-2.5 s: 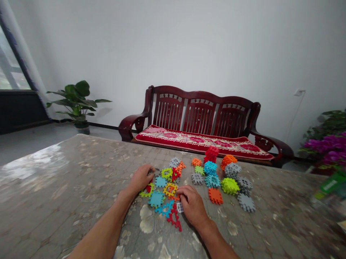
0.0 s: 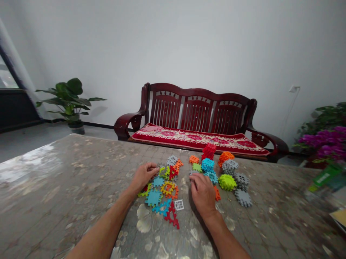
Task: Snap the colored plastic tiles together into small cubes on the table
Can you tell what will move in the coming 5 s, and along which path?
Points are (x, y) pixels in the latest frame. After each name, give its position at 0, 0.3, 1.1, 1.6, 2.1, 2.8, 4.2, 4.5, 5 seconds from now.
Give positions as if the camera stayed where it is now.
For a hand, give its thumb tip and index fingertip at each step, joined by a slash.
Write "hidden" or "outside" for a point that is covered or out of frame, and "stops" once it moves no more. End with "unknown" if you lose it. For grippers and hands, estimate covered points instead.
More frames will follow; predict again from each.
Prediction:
gray open-frame tile: hidden hidden hidden hidden hidden (183, 190) (243, 177) stops
right hand: (194, 184)/(188, 179) (197, 181)/(195, 175) (194, 181)/(194, 175) (196, 181)/(196, 178) (198, 178)/(196, 176) (192, 190)/(188, 180) (245, 180)/(250, 168) (245, 180)/(247, 167) (191, 187)/(185, 174)

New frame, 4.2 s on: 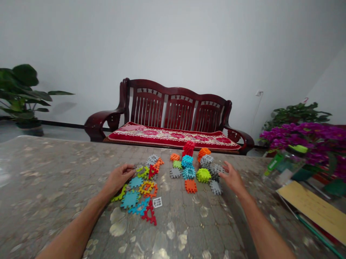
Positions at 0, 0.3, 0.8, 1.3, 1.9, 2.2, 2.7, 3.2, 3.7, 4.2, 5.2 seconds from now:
lime green square frame tile: hidden hidden (143, 172) (143, 172) (143, 172) (143, 172) (143, 172) (143, 172) (133, 175) (131, 173) hidden
red triangle tile: (153, 171) (153, 171) (153, 171) (153, 171) (153, 171) (153, 171) (153, 171) (153, 171) (143, 174) stops
left hand: (139, 171)/(135, 169) (139, 171)/(135, 169) (141, 170)/(138, 170) (147, 179)/(144, 177) (130, 163)/(129, 161) (125, 165)/(124, 163) (124, 167)/(124, 165) (135, 174)/(139, 169) (136, 178)/(139, 171) (133, 175)/(136, 170) (133, 175)/(136, 172)
right hand: (219, 173)/(223, 161) (219, 172)/(221, 161) (169, 184)/(164, 172) (153, 185)/(153, 168) (177, 175)/(177, 164) (178, 174)/(177, 166) (176, 175)/(173, 170) (157, 181)/(154, 173) (157, 183)/(148, 179) (157, 183)/(153, 179) (162, 177)/(159, 177)

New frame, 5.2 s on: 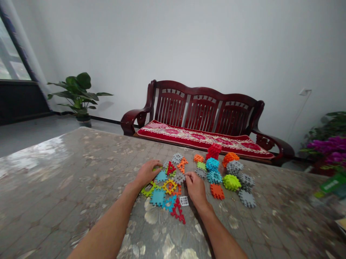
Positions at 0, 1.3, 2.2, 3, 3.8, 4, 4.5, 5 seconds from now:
gray lattice tile: (179, 178) (186, 181) (184, 183) (185, 179) (247, 177) stops
right hand: (187, 176)/(184, 176) (185, 185)/(188, 172) (184, 187)/(186, 173) (186, 183)/(187, 169) (248, 179)/(254, 169) (247, 178)/(252, 168) (230, 176)/(228, 170) (173, 181)/(170, 169)

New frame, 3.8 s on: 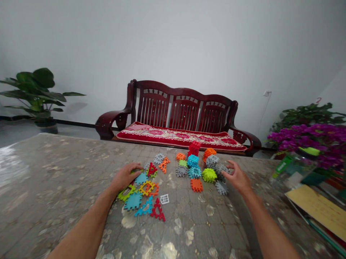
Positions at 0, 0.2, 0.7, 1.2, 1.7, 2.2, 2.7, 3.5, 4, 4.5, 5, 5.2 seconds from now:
light gray perforated tile: hidden hidden hidden hidden (149, 166) (149, 166) hidden hidden (162, 167) (161, 169) stops
red triangle tile: (152, 170) (152, 170) (152, 170) (151, 170) (156, 177) stops
left hand: (142, 171)/(143, 170) (142, 171)/(143, 170) (141, 172)/(143, 170) (141, 174)/(145, 169) (140, 166)/(143, 165) (140, 169)/(142, 166) (152, 168)/(147, 161) unknown
right hand: (222, 170)/(228, 161) (222, 170)/(227, 160) (207, 169)/(205, 165) (154, 181)/(151, 171) (162, 175)/(159, 172) (161, 176)/(158, 172) (163, 177)/(159, 172) (164, 178)/(159, 172) (163, 174)/(167, 160) (163, 176)/(165, 162) stops

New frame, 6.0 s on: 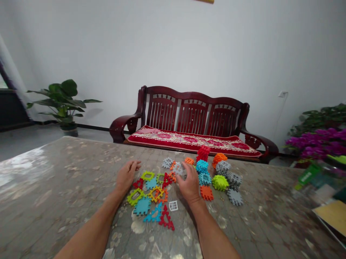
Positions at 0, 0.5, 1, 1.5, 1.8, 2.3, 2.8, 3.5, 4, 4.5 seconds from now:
light gray perforated tile: (179, 169) (223, 159) (224, 165) stops
light gray perforated tile: (168, 163) (168, 163) (168, 163) (168, 163) (168, 163) (164, 163) (165, 165) (173, 178) (167, 181) (168, 182)
left hand: (137, 162)/(141, 163) (139, 167)/(141, 169) (140, 169)/(142, 169) stops
right hand: (179, 174)/(182, 162) (220, 161)/(228, 154) (225, 164)/(232, 157) (198, 169)/(194, 164) (174, 170)/(171, 162) (164, 167)/(167, 156) (165, 168)/(165, 159) (171, 182)/(174, 169) (170, 189)/(170, 173) (170, 187)/(170, 174)

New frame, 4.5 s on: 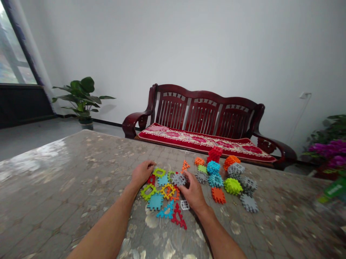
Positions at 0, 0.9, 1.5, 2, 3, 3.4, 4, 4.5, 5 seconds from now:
light gray perforated tile: (180, 180) (232, 163) (236, 167) stops
solid gray square tile: (176, 180) (176, 180) (176, 180) (177, 179) (193, 195) (193, 196) (213, 188) (254, 196) (248, 200)
right hand: (181, 186)/(182, 172) (230, 165)/(234, 157) (234, 166)/(238, 160) (180, 186)/(179, 173) (198, 204)/(196, 185) (195, 204)/(196, 184) (213, 193)/(217, 178) (251, 197)/(264, 188) (254, 200)/(260, 190)

